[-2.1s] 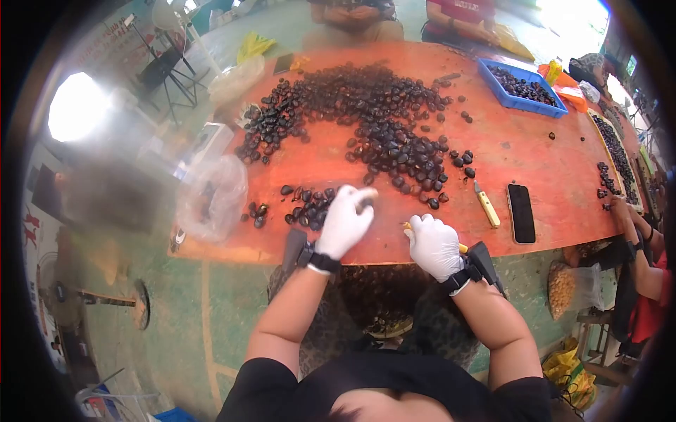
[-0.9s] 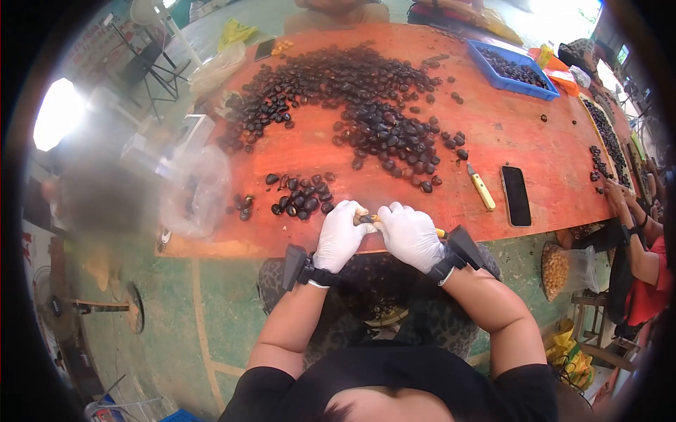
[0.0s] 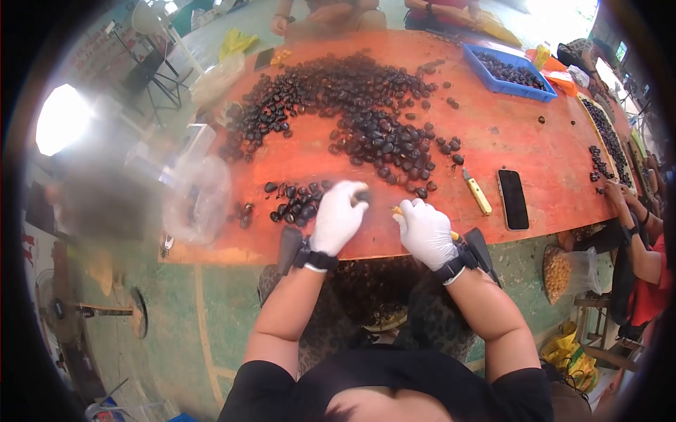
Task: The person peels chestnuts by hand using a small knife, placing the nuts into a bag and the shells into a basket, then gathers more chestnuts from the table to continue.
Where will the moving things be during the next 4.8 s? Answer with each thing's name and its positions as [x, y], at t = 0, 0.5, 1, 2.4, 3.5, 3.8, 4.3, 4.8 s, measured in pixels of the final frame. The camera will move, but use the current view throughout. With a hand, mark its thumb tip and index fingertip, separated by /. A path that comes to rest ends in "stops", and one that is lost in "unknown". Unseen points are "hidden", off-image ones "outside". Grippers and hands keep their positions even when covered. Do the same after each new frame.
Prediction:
small yellow-handled knife: [426, 224] [408, 223] [408, 225] [427, 220] [416, 227] [420, 228] [419, 226] [425, 223]
dark brown chestnut: [361, 196] [365, 218] [365, 217] hidden hidden hidden hidden hidden
dark brown chestnut: hidden hidden hidden [367, 200] [365, 219] [340, 211] hidden hidden
dark brown chestnut: hidden hidden hidden hidden [319, 138] [319, 138] [320, 137] [368, 212]
left hand: [364, 205]/[364, 190] [368, 226]/[366, 211] [370, 226]/[364, 213] [367, 208]/[373, 194] [369, 225]/[363, 215] [341, 218]/[337, 209] [320, 143]/[319, 130] [372, 217]/[373, 204]
right hand: [396, 216]/[406, 213] [383, 225]/[385, 218] [385, 225]/[384, 219] [397, 216]/[404, 210] [390, 228]/[392, 221] [390, 226]/[394, 221] [388, 225]/[394, 219] [395, 219]/[402, 214]

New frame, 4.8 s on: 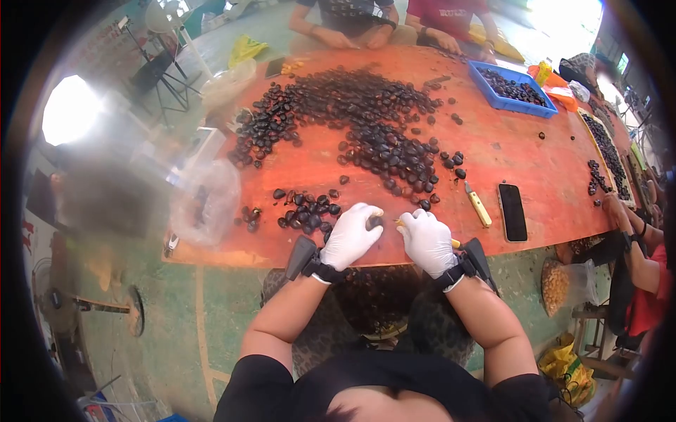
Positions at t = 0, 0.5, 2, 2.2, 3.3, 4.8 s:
small yellow-handled knife: [428, 233] [409, 233] [427, 235] [431, 233] [422, 233] [421, 235]
dark brown chestnut: hidden hidden [384, 195] [365, 207] [369, 227] hidden
left hand: [377, 226]/[379, 214] [371, 236]/[372, 223] [383, 203]/[384, 192] [364, 213]/[366, 202] [372, 235]/[368, 222] [378, 235]/[377, 220]
right hand: [400, 229]/[406, 224] [383, 236]/[386, 229] [400, 230]/[405, 224] [402, 228]/[409, 223] [395, 234]/[398, 227] [396, 231]/[401, 226]

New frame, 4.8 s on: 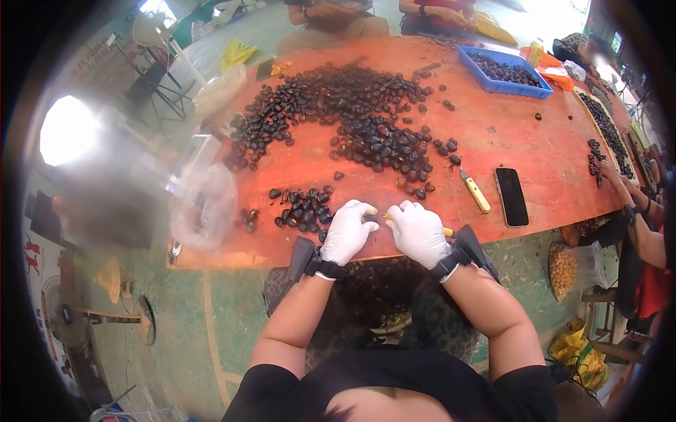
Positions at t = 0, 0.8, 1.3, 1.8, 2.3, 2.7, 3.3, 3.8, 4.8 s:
dark brown chestnut: hidden hidden hidden [373, 190] [369, 219] [369, 222] [348, 206] [350, 216] [350, 216]
dark brown chestnut: [338, 175] [338, 175] [338, 175] [338, 175] [338, 175] [338, 175] [338, 175] [303, 181] hidden
left hand: [374, 228]/[372, 212] [376, 227]/[366, 216] [364, 208]/[356, 187] [379, 197]/[380, 186] [371, 227]/[368, 213] [372, 229]/[364, 218] [350, 212]/[347, 200] [307, 184]/[303, 178] [356, 190]/[360, 176]

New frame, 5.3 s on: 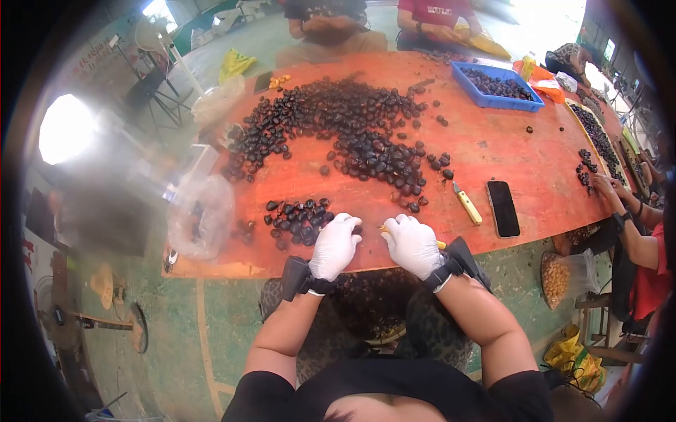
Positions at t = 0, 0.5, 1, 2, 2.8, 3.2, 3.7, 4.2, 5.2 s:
small yellow-handled knife: [412, 237] [414, 236] [411, 242] [423, 233] [402, 238] [399, 241] [434, 233] [443, 234] [433, 234]
left hand: [358, 238]/[359, 225] [363, 238]/[360, 227] [361, 237]/[356, 228] [363, 224]/[367, 213] [364, 245]/[362, 230] [366, 246]/[357, 232] [362, 230]/[359, 207] [383, 221]/[386, 208] [386, 237]/[381, 224]
right hand: [384, 235]/[390, 230] [386, 235]/[389, 230] [385, 241]/[390, 236] [395, 227]/[403, 223] [377, 241]/[380, 235] [374, 246]/[376, 237] [408, 225]/[415, 220] [416, 232]/[423, 226] [407, 232]/[410, 229]

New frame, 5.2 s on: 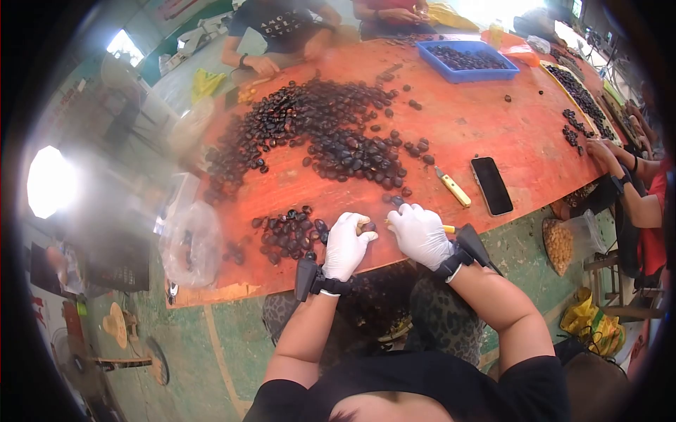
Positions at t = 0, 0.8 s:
dark brown chestnut: [368, 226] [336, 212]
left hand: [373, 236]/[365, 223] [387, 204]/[385, 189]

